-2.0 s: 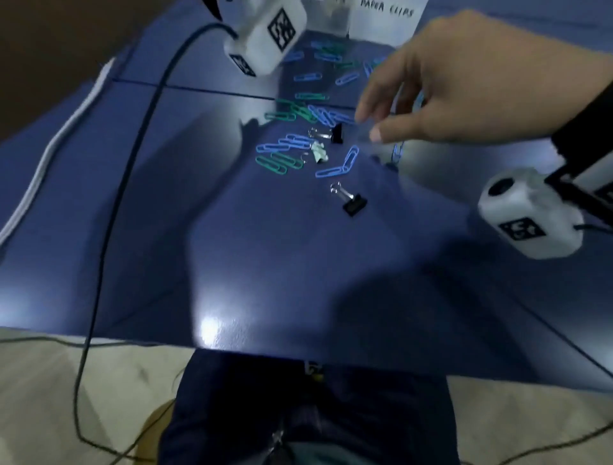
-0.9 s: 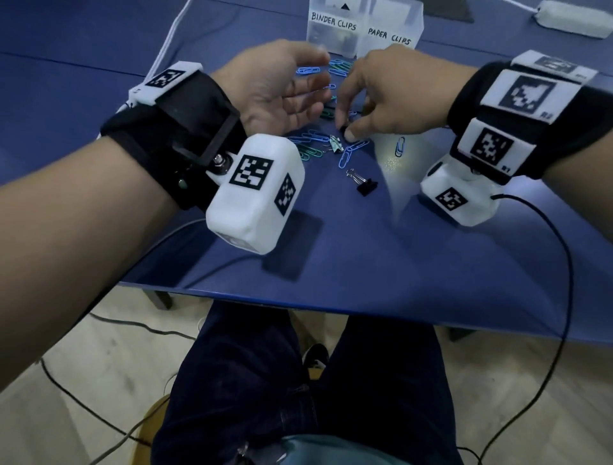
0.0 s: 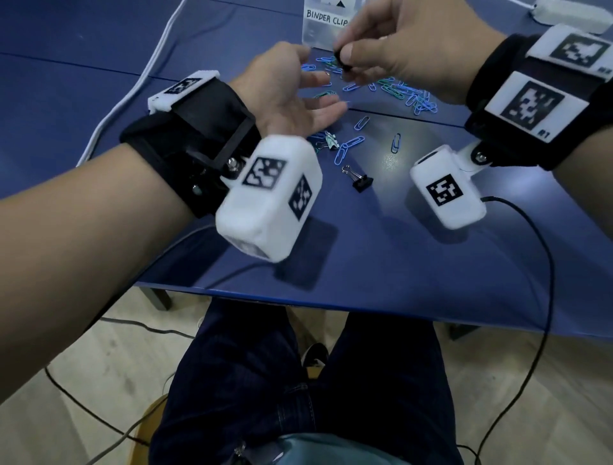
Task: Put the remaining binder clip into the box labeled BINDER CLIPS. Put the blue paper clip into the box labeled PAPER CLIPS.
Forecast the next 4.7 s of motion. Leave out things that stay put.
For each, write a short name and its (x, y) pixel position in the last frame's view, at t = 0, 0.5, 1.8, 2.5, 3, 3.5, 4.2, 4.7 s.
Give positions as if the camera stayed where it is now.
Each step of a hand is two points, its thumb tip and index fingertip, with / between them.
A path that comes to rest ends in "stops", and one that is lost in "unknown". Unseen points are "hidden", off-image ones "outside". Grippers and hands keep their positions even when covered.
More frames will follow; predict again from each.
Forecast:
black binder clip: (342, 58) (274, 94) (303, 105) hidden hidden hidden hidden hidden
pale green binder clip: (331, 141) (330, 141) (303, 92) hidden hidden hidden hidden hidden
black binder clip: (361, 182) (361, 182) (376, 159) hidden hidden hidden hidden hidden
left hand: (313, 55)/(332, 79) (255, 45)/(291, 66) (311, 67)/(331, 77) outside outside (360, 6)/outside (308, 74)/(325, 79) (302, 67)/(314, 73)
right hand: (346, 58)/(338, 55) (327, 155)/(317, 138) (381, 160)/(373, 157) (411, 20)/(412, 29) (441, 79)/(444, 86) (439, 94)/(420, 72) (391, 105)/(365, 75) (362, 78)/(354, 78)

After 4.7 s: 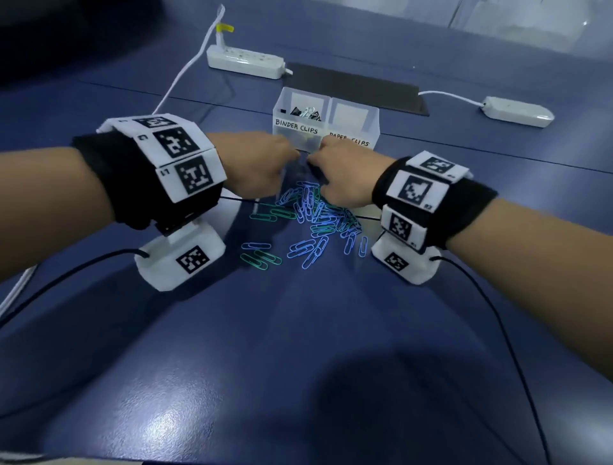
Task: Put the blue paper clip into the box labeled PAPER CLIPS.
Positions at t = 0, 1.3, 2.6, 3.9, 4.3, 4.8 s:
bunch of blue paper clips: hidden hidden (338, 202) (349, 119) (354, 118) hidden
left hand: (267, 175)/(282, 175) (293, 250)/(300, 215) (343, 284)/(285, 237) (298, 215)/(309, 212) (320, 221)/(326, 212) (324, 212)/(321, 202)
right hand: (328, 181)/(322, 177) (336, 251)/(340, 228) (341, 203)/(337, 198) (354, 120)/(356, 121) (354, 117)/(352, 110) (387, 95)/(351, 86)

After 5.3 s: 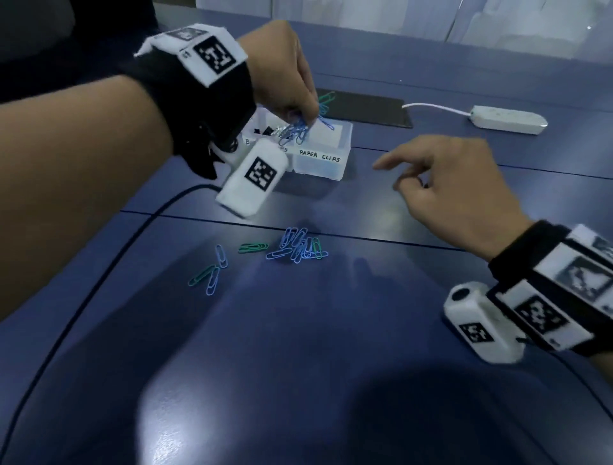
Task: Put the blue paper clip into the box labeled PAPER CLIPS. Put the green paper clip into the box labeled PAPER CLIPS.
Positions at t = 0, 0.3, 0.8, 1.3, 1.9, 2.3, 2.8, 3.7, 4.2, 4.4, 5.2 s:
bunch of blue and green paper clips: (303, 125) (323, 137) hidden hidden hidden hidden hidden hidden hidden hidden hidden
bunch of blue and green paper clips: (299, 246) (299, 246) (299, 246) (299, 246) (274, 251) (262, 261) (262, 259) (272, 255) (317, 123) (323, 134) hidden
green paper clip: hidden hidden hidden hidden hidden hidden hidden hidden hidden (242, 242) (254, 259)
left hand: (317, 125)/(315, 117) (329, 140)/(323, 132) (329, 145)/(325, 139) (318, 129)/(336, 128) (223, 296)/(228, 255) (263, 266)/(252, 239) (277, 276)/(246, 259) (245, 246)/(237, 231) (243, 243)/(242, 226) (219, 245)/(240, 245) (252, 262)/(262, 246)
right hand: (413, 179)/(375, 170) (434, 186)/(389, 175) (422, 190)/(383, 186) (331, 245)/(312, 224) (288, 250)/(275, 231) (291, 245)/(268, 221) (272, 269)/(249, 228) (269, 250)/(294, 247) (321, 123)/(333, 128) (331, 138)/(335, 136) (299, 218)/(296, 199)

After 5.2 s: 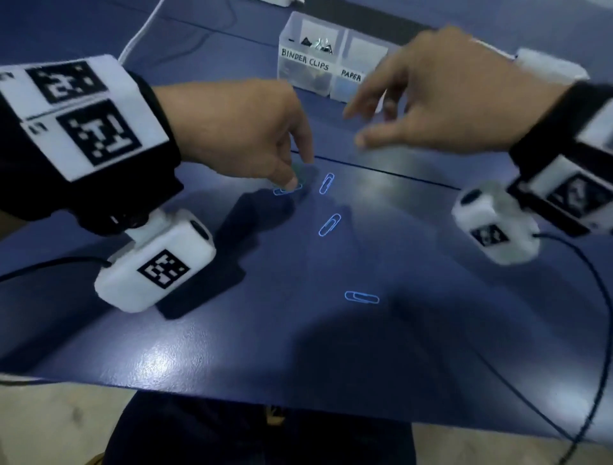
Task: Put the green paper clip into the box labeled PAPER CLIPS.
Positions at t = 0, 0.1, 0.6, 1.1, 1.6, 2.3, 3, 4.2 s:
blue paper clip: (329, 225) (329, 225) (330, 233) (358, 306) (344, 196) (334, 186) (326, 178) (338, 169)
blue paper clip: (362, 297) (362, 297) (362, 297) (360, 310) (344, 197) (335, 187) (326, 178) (339, 169)
blue paper clip: (327, 183) (327, 183) (327, 183) (327, 183) (327, 183) (328, 184) (325, 180) (336, 172)
blue paper clip: (286, 190) (297, 191) hidden hidden hidden (262, 172) hidden (252, 167)
green paper clip: (297, 182) (298, 183) (300, 189) (302, 184) (297, 181) (294, 172) (277, 160) (272, 161)
left hand: (297, 184)/(306, 169) (297, 193)/(303, 180) (295, 196)/(295, 191) (292, 191)/(291, 184) (292, 187)/(295, 176) (284, 173)/(278, 172) (266, 170)/(264, 159) (271, 163)/(254, 165)
right hand: (355, 139)/(349, 120) (344, 230)/(329, 206) (332, 235)/(339, 233) (363, 315)/(364, 305) (354, 197)/(316, 174) (333, 185)/(330, 181) (328, 181)/(323, 180) (343, 182)/(338, 179)

